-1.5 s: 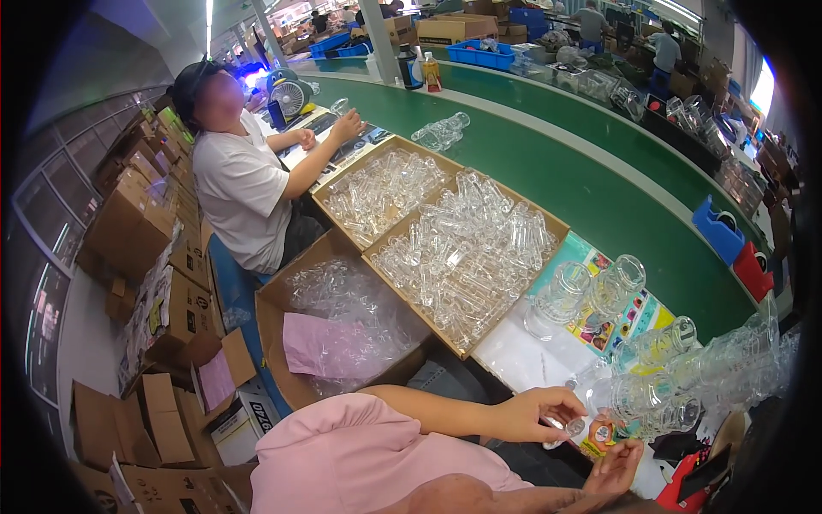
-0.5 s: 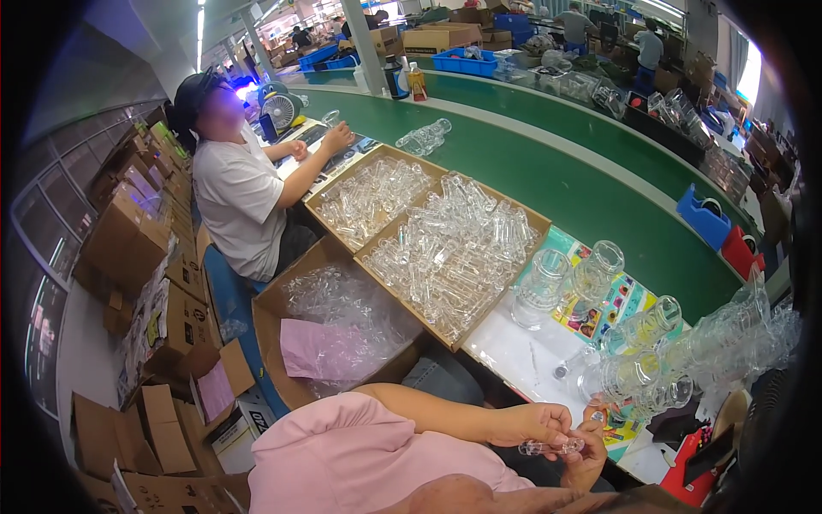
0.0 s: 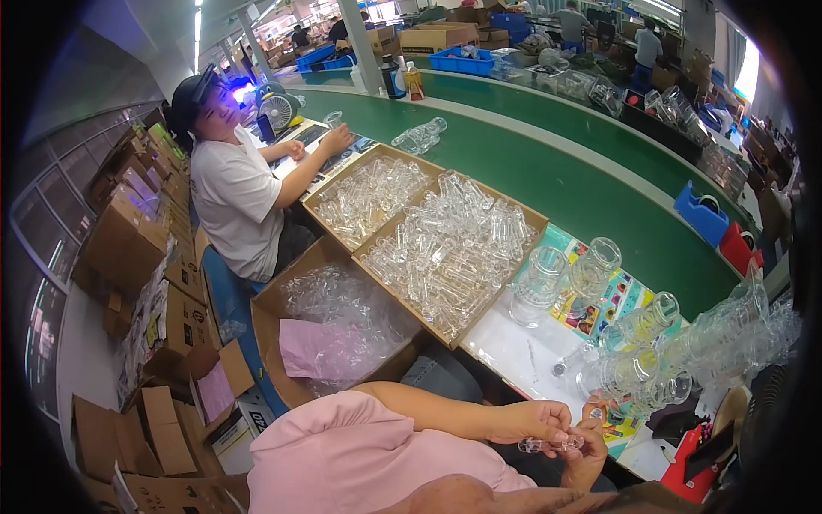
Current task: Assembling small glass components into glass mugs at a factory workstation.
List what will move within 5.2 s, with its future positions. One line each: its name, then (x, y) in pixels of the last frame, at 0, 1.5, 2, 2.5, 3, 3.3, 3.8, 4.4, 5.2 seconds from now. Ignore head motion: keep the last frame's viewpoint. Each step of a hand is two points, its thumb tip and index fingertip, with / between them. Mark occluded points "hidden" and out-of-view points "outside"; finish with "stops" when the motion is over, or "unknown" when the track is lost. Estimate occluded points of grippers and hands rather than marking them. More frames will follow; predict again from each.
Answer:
large clear glass mug body: (614, 373) (614, 373) (614, 373) (614, 373) (614, 373) (614, 373) (614, 373) (596, 390) (575, 411)
small clear glass handle piece: (550, 445) (547, 452) (535, 436) (541, 445) (558, 455) (558, 459) (595, 458) (603, 458) (570, 456)
left hand: (563, 436)/(564, 429) (561, 444)/(561, 440) (546, 427)/(549, 422) (554, 436)/(556, 432) (572, 446)/(568, 443) (568, 447)/(572, 443) (590, 400)/(609, 332) (572, 423)/(603, 364) (555, 453)/(574, 382)
right hand: (566, 452)/(573, 433) (555, 458)/(568, 440) (552, 440)/(557, 425) (558, 449)/(564, 431) (573, 458)/(579, 439) (569, 461)/(579, 444) (624, 467)/(619, 443) (621, 468)/(623, 443) (577, 459)/(586, 437)

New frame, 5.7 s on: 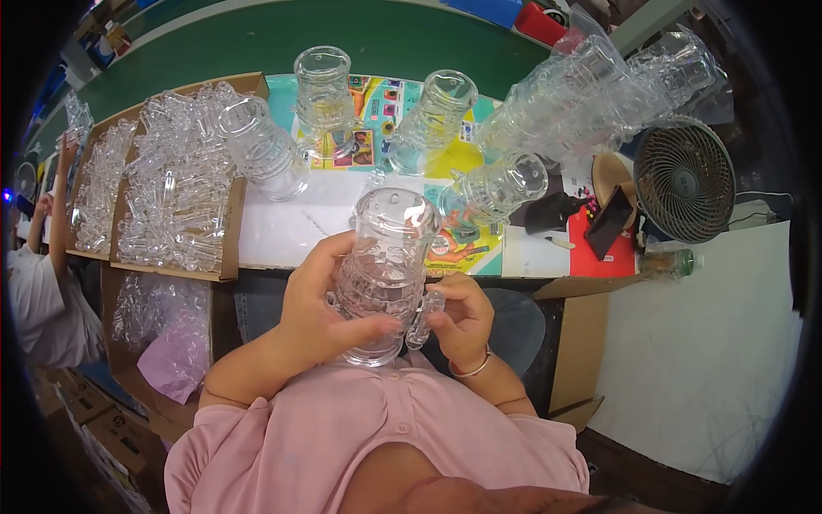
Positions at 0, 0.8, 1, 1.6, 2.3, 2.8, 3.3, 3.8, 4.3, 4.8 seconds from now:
large clear glass mug body: (383, 274) hidden hidden (312, 255) (361, 357) (352, 395) (372, 374) (396, 353) (417, 334) (420, 356)
small clear glass handle piece: (424, 320) hidden hidden (368, 309) (361, 391) hidden hidden hidden hidden hidden
left hand: (395, 333)/(364, 237) (377, 435)/(416, 414) (377, 412)/(414, 422) (295, 320)/(311, 212) (335, 393)/(371, 298) (367, 427)/(417, 369) (355, 422)/(396, 331) (371, 453)/(430, 389) (398, 378)/(428, 303) (382, 387)/(423, 313)
right hand: (427, 322)/(433, 289) (425, 421)/(405, 411) (437, 381)/(417, 371) (379, 177)/(302, 196) (415, 357)/(363, 275) (373, 323)/(312, 275) (415, 402)/(340, 364) (426, 421)/(359, 373) (462, 300)/(387, 280) (416, 345)/(386, 316)

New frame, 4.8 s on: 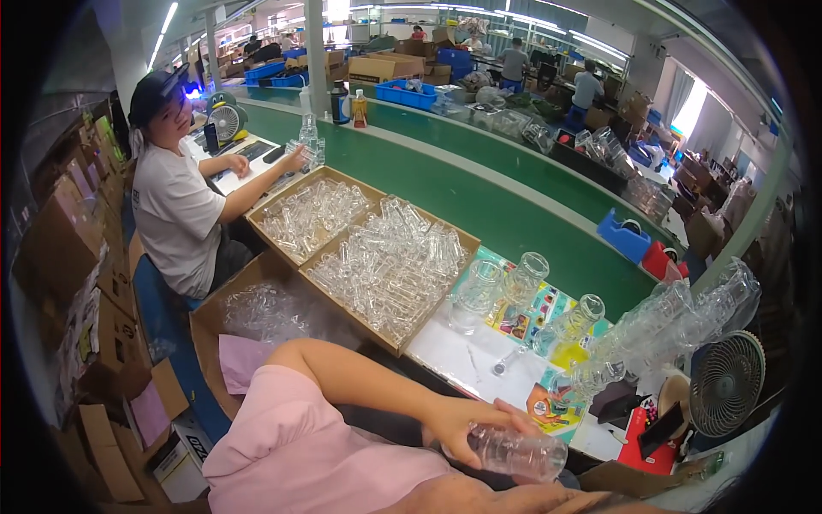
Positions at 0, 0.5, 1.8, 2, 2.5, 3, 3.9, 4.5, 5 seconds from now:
large clear glass mug body: (514, 452) (513, 426) (496, 440) (453, 457) (508, 430) (533, 387) (476, 395) (486, 417) (440, 394)
small clear glass handle piece: hidden hidden hidden hidden hidden (545, 426) (531, 370) (521, 369) (459, 345)
left hand: (472, 467)/(524, 432) (479, 446)/(513, 421) (463, 470)/(504, 426) (438, 483)/(508, 453) (490, 455)/(519, 417) (520, 418)/(537, 379) (489, 432)/(489, 335) (482, 427)/(483, 378) (410, 428)/(420, 371)
right hand: (513, 447)/(511, 418) (521, 431)/(503, 411) (490, 445)/(491, 415) (497, 482)/(490, 457) (508, 427)/(501, 411) (580, 370)/(537, 363) (539, 404)/(551, 381) (520, 392)/(537, 379) (453, 417)/(504, 378)

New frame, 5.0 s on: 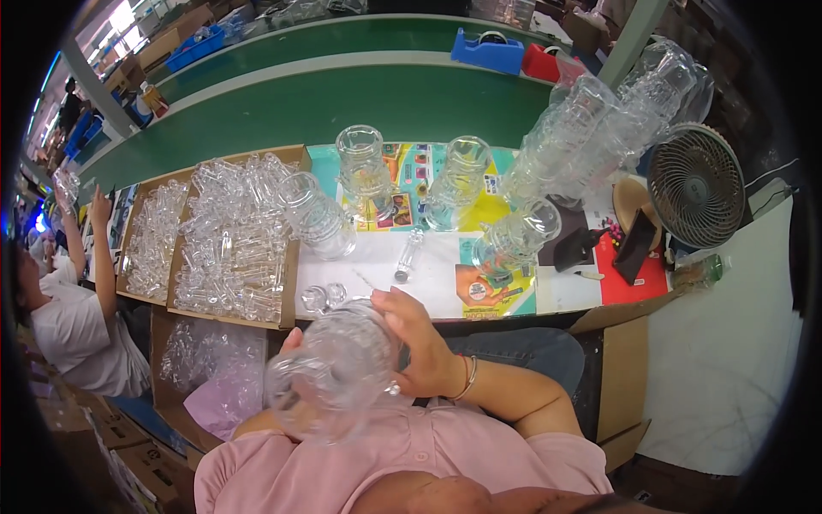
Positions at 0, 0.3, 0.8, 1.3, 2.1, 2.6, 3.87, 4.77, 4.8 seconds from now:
large clear glass mug body: (337, 366) (325, 343) (313, 312) (335, 319) (365, 313) (365, 307) (429, 346) (411, 329) (412, 338)
small clear glass handle piece: (321, 298) (319, 320) (318, 353) (330, 361) (349, 368) (346, 365) hidden (360, 353) (363, 357)
small clear glass handle piece: (408, 257) (408, 257) (410, 242) (435, 288) (441, 325) (427, 330) hidden (460, 335) (459, 341)
left hand: (341, 410)/(301, 353) (310, 380)/(288, 291) (317, 349)/(294, 299) (337, 365)/(321, 305) (354, 349)/(356, 295) (361, 343)/(355, 296) (400, 320)/(434, 327) (363, 332)/(416, 312) (365, 337)/(417, 318)
right hand: (372, 376)/(386, 320) (387, 388)/(357, 322) (398, 259)/(414, 224) (446, 284)/(426, 261) (458, 298)/(420, 284) (443, 326)/(429, 291) (454, 306)/(419, 308) (443, 299)/(402, 305) (441, 300)/(400, 311)

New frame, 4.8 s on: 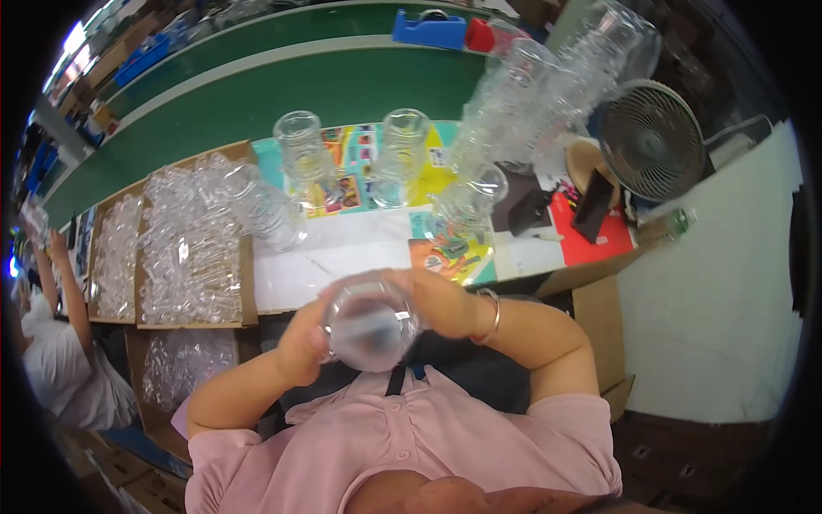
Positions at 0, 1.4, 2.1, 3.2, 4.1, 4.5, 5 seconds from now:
large clear glass mug body: (370, 321) (305, 268) (200, 121) (180, 139) stops
small clear glass handle piece: (327, 347) hidden hidden (157, 162) stops
small clear glass handle piece: (417, 319) hidden hidden (195, 130) stops
small clear glass handle piece: hidden hidden hidden hidden (239, 306) (339, 287) (397, 268)
black glue bottle with nozzle: (528, 211) (528, 211) (528, 211) (528, 211) (528, 211) (528, 211) (555, 256)
left hand: (320, 325)/(374, 301) (262, 348)/(228, 289) (183, 121)/(165, 136) (117, 242)/(111, 245) (258, 319)/(234, 286) (325, 308)/(329, 281) (386, 291)/(379, 263)
right hand: (392, 279)/(355, 295) (378, 310)/(369, 281) (366, 314)/(358, 297) (366, 304)/(357, 285) (477, 311)/(479, 304) (517, 236)/(561, 211) (533, 249)/(539, 228)

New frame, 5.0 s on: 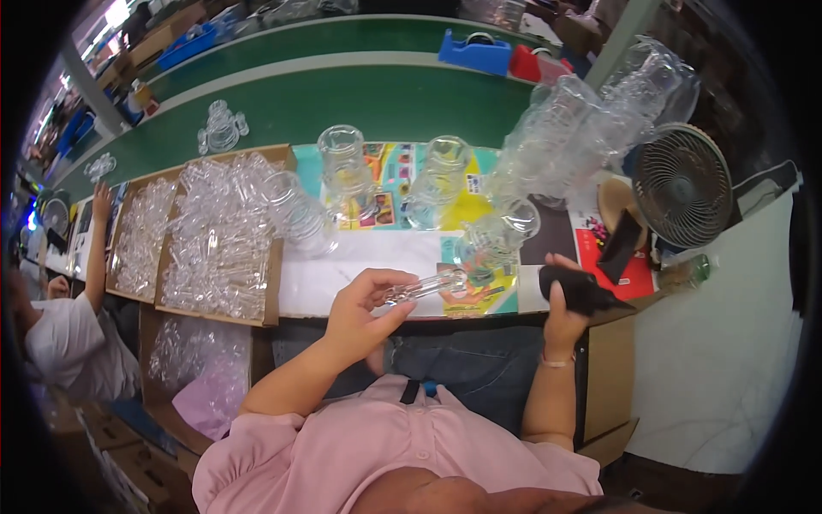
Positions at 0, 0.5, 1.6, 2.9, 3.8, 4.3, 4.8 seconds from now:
small clear glass handle piece: (421, 287) (421, 292) (376, 291) (384, 295) (392, 302) (399, 309) (410, 303)
black glue bottle with nozzle: (575, 290) (458, 342) (480, 309) (476, 260) (524, 256) (478, 273) (523, 284)
left hand: (408, 308)/(405, 280) (396, 306)/(395, 283) (364, 302)/(365, 281) (354, 299)/(358, 283) (364, 309)/(369, 295) (378, 315)/(382, 298) (401, 316)/(397, 293)
right hand: (555, 281)/(563, 261) (452, 370)/(461, 336) (515, 317)/(455, 288) (492, 297)/(519, 238) (522, 267)/(562, 245) (516, 267)/(484, 236) (519, 312)/(558, 265)

